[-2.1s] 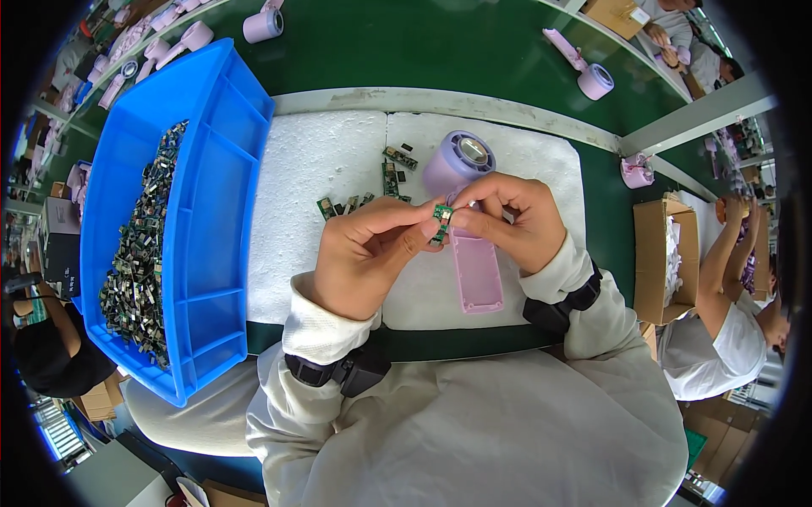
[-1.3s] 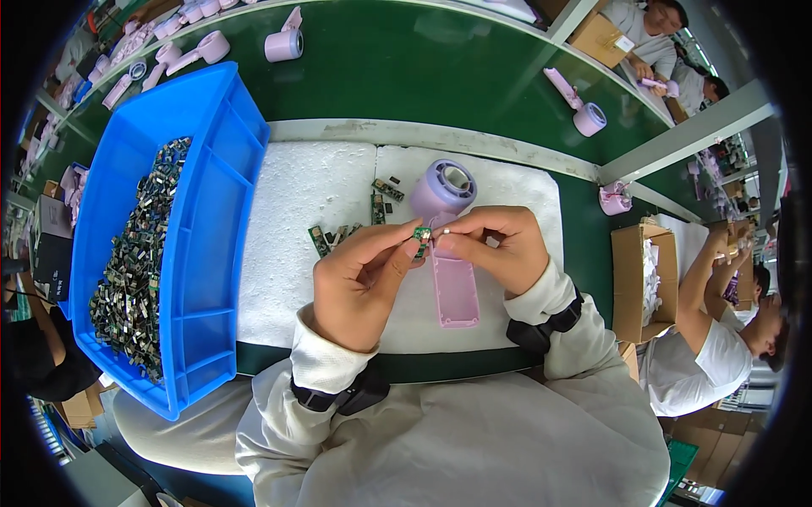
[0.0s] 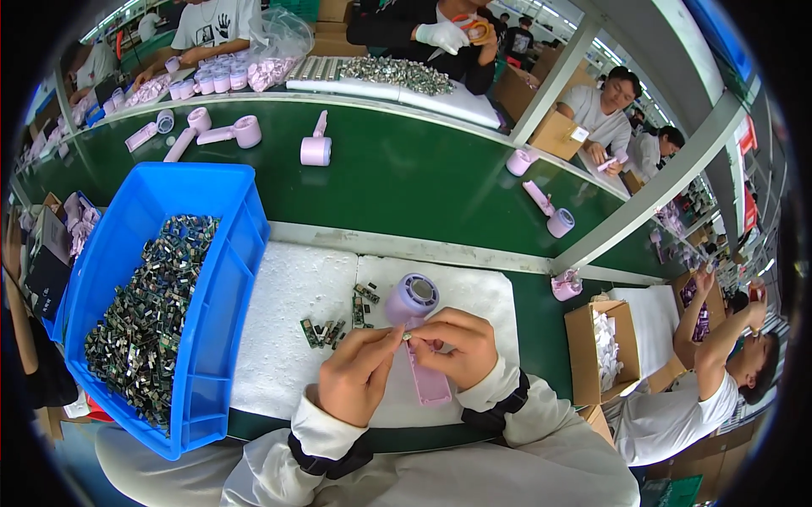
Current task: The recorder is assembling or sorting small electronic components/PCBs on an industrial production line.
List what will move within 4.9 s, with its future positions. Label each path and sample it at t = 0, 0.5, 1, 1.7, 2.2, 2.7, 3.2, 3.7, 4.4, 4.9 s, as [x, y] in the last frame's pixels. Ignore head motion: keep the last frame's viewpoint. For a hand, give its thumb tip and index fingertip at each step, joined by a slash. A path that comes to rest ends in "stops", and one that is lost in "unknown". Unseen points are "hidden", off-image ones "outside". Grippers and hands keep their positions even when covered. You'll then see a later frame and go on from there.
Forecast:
pink and lilac handheld fan housing: [420, 332] [423, 330] [441, 321] [440, 166] [454, 174] [472, 185] stops
pink and lilac handheld fan housing: [316, 146] [316, 146] [316, 146] [316, 146] [336, 166] [367, 359] [431, 328] [429, 317] [428, 319] [425, 324]
small green circuit board: hidden hidden hidden hidden hidden [316, 327] [332, 341] [384, 329] [399, 343] [397, 335]
left hand: [388, 354]/[400, 332] [398, 356]/[409, 330] [405, 351]/[407, 318] [339, 339]/[333, 324] [316, 347]/[317, 334] [306, 341]/[304, 327] [329, 354]/[325, 335] [380, 346]/[384, 318] [392, 353]/[396, 325] [389, 348]/[394, 322]
right hand: [416, 346]/[414, 334] [417, 341]/[415, 333] [433, 332]/[431, 323] [418, 150]/[425, 143] [375, 147]/[385, 143] [461, 325]/[432, 308] [428, 346]/[410, 332] [417, 328]/[407, 317] [419, 333]/[408, 323] [416, 341]/[409, 330]

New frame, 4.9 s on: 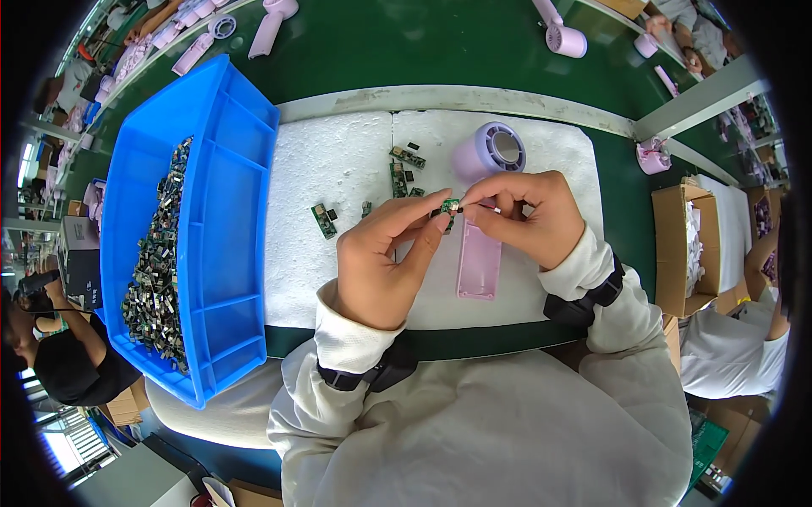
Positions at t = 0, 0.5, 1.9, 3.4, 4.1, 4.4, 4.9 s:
pink and lilac handheld fan housing: [483, 196] [490, 207] [470, 214] [485, 214] [498, 210] [501, 206] [482, 199]
small green circuit board: [450, 212] [456, 225] [452, 217] [453, 229] [454, 218] [463, 203] [469, 205]
left hand: [442, 229]/[445, 194] [443, 241]/[452, 209] [440, 232]/[441, 199] [442, 241]/[448, 215] [446, 234]/[448, 205] [450, 229]/[456, 197] [456, 234]/[464, 196]
right hand: [477, 218]/[466, 204] [480, 228]/[473, 215] [486, 225]/[470, 204] [481, 225]/[480, 213] [480, 221]/[479, 212] [481, 217]/[483, 211] [486, 213]/[490, 209]

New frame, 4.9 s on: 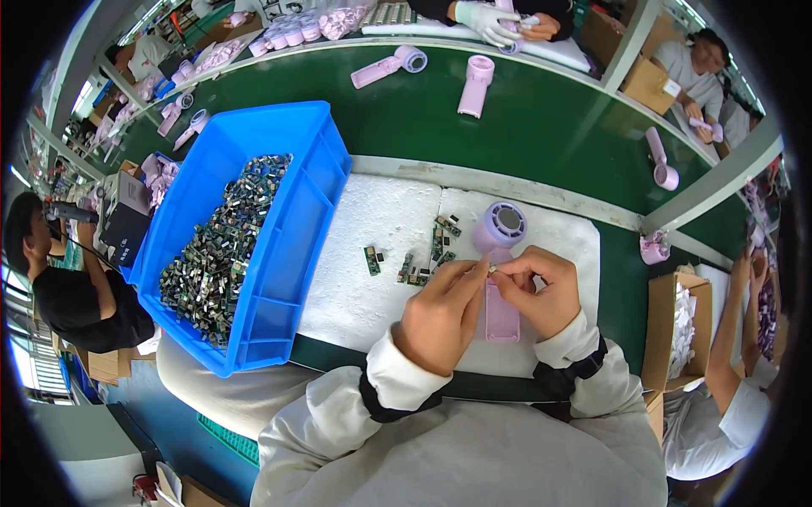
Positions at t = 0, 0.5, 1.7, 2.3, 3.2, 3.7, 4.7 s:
pink and lilac handheld fan housing: [501, 260] [573, 136] [629, 157] stops
pink and lilac handheld fan housing: [476, 85] [476, 85] [521, 209] [498, 249] [505, 269] [504, 282] [505, 278]
small green circuit board: [373, 260] [389, 262] [383, 279] [471, 302] [448, 276] [446, 282] [479, 292]
left hand: [477, 291]/[488, 261] [390, 279]/[387, 257] [371, 285]/[381, 271] [461, 302]/[473, 280] [454, 295]/[455, 268] [444, 292]/[447, 266] [466, 303]/[479, 276]
right hand: [503, 279]/[507, 276] [596, 128]/[588, 129] [526, 247]/[510, 187] [492, 291]/[480, 253] [478, 286]/[481, 282] [481, 303]/[482, 296] [497, 300]/[493, 292]

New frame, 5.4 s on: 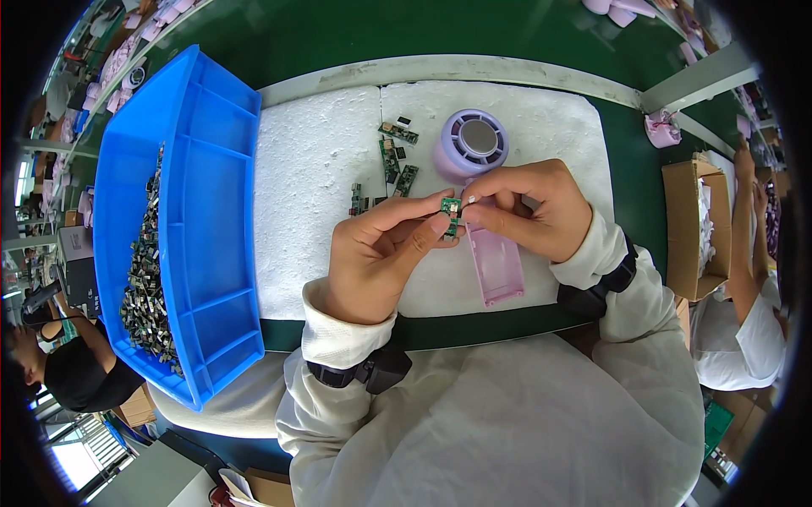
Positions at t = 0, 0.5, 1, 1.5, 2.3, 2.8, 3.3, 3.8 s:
pink and lilac handheld fan housing: [482, 196] [481, 194] [475, 192] [477, 195] [474, 190] [481, 183] [519, 27] hidden
small green circuit board: [450, 215] [455, 220] [440, 205] [449, 210] [457, 207] [472, 201] hidden hidden
left hand: [439, 229]/[450, 196] [443, 232]/[454, 202] [432, 221]/[436, 183] [438, 224]/[444, 189] [443, 236]/[458, 203] [459, 239]/[470, 196] [377, 232]/[359, 199] [349, 210]/[342, 191]
right hand: [477, 216]/[471, 203] [474, 215]/[471, 201] [475, 226]/[464, 207] [479, 220]/[472, 205] [482, 224]/[476, 212] [495, 213]/[488, 203] outside/[516, 2] [299, 14]/outside

